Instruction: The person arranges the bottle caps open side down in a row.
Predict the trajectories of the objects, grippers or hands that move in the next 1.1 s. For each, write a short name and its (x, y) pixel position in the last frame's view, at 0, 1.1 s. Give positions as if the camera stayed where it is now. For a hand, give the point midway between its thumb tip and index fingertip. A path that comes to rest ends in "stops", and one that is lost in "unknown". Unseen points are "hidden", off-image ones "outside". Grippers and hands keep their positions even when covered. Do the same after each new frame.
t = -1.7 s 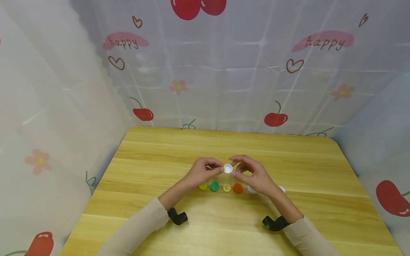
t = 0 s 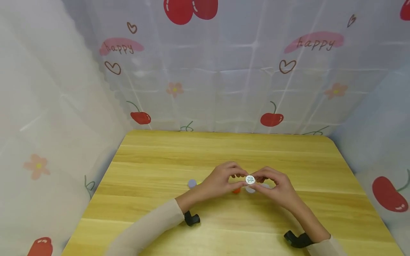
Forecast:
white printed bottle cap: (250, 180) (290, 188)
left hand: (250, 181) (290, 190)
right hand: (254, 183) (291, 191)

